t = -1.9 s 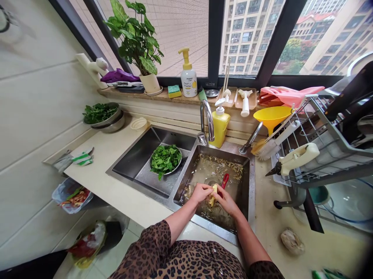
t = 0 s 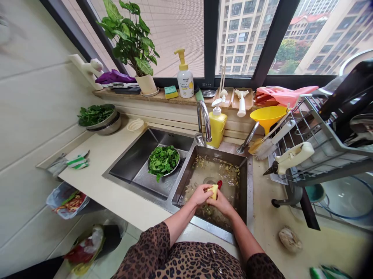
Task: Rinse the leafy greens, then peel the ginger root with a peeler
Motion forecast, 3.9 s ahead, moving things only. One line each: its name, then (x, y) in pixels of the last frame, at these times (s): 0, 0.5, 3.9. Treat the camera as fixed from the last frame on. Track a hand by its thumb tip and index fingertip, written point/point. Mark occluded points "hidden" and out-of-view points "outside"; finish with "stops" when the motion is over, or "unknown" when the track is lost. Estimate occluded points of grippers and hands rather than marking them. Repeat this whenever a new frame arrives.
red-handled peeler: (219, 186) (217, 183) (220, 199)
right hand: (207, 198)/(207, 189) (208, 196)/(208, 191) (218, 188)/(215, 191)

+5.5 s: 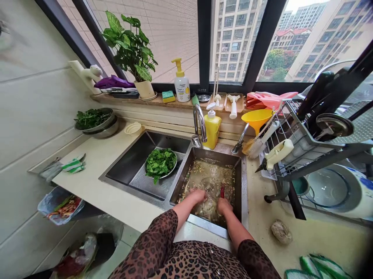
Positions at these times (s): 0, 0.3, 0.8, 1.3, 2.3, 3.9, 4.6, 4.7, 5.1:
peeled yellow ginger root: hidden (212, 186) (210, 185) (210, 186) (203, 190) (206, 185) (207, 191) stops
red-handled peeler: (222, 194) (224, 181) (223, 181) (220, 181) (220, 179) (219, 186) (218, 182) stops
left hand: (204, 200)/(207, 197) (209, 188)/(208, 181) (211, 189)/(213, 184) (210, 189)/(210, 186) (202, 200)/(205, 194) (209, 186)/(211, 193) (204, 183)/(208, 196) (203, 183)/(207, 196) (205, 182)/(210, 191)
right hand: (214, 200)/(214, 200) (211, 188)/(212, 185) (213, 189)/(212, 184) (211, 190)/(211, 184) (211, 192)/(209, 184) (213, 186)/(211, 182) (209, 193)/(207, 186) stops

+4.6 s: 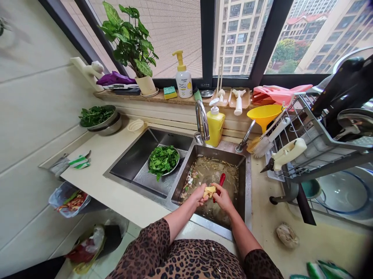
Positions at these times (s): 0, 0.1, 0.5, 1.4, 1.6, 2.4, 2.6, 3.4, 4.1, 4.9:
left hand: (206, 182)/(210, 195) (206, 182)/(210, 195) (207, 181)/(212, 190) (213, 183)/(212, 187) (213, 185)/(213, 188) (212, 182)/(212, 187) (214, 183)/(213, 186) (214, 185)/(214, 187) (214, 183)/(214, 187) (208, 181)/(207, 183)

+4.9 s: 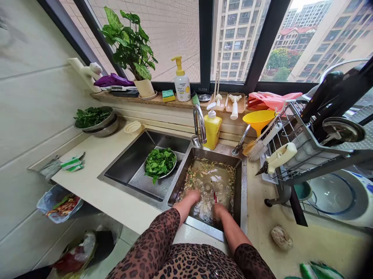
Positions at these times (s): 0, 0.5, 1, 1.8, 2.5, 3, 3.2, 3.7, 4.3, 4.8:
peeled yellow ginger root: (206, 190) (204, 190) (206, 194) (207, 195) (208, 193) (196, 189) (198, 191) (204, 195) stops
left hand: (204, 183)/(204, 185) (204, 182)/(205, 186) (208, 186)/(207, 189) (210, 186)/(207, 190) (208, 186)/(208, 188) (196, 176)/(196, 183) (198, 177)/(198, 186) (206, 180)/(205, 188) (197, 176)/(201, 187) (198, 177)/(201, 188)

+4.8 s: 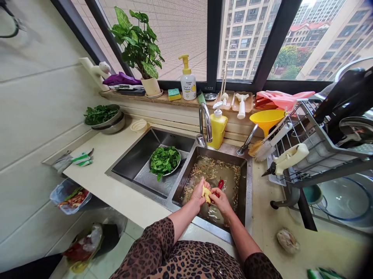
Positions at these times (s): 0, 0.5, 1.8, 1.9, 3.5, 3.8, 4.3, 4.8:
peeled yellow ginger root: (206, 193) (204, 191) (205, 189) (205, 189) (206, 184) (206, 184) (207, 185) (202, 195)
red-handled peeler: (220, 186) (218, 193) (218, 187) (217, 187) (230, 186) (230, 186) (227, 188) (225, 187)
left hand: (202, 176)/(205, 187) (197, 175)/(201, 183) (199, 175)/(201, 181) (199, 175)/(201, 181) (208, 180)/(201, 180) (211, 183)/(204, 181) (212, 186)/(205, 183) (202, 176)/(204, 176)
right hand: (209, 195)/(210, 193) (209, 196)/(209, 198) (208, 194)/(208, 191) (209, 194)/(208, 191) (220, 187)/(218, 186) (223, 185)/(222, 185) (218, 187)/(218, 187) (216, 198)/(214, 197)

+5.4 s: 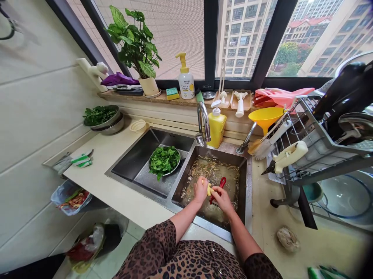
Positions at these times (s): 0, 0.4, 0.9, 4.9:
peeled yellow ginger root: (209, 190) (209, 190) (208, 191) (211, 182)
left hand: (206, 179)/(206, 182) (205, 179)/(207, 181) (203, 180)/(205, 184) (216, 187)/(214, 180)

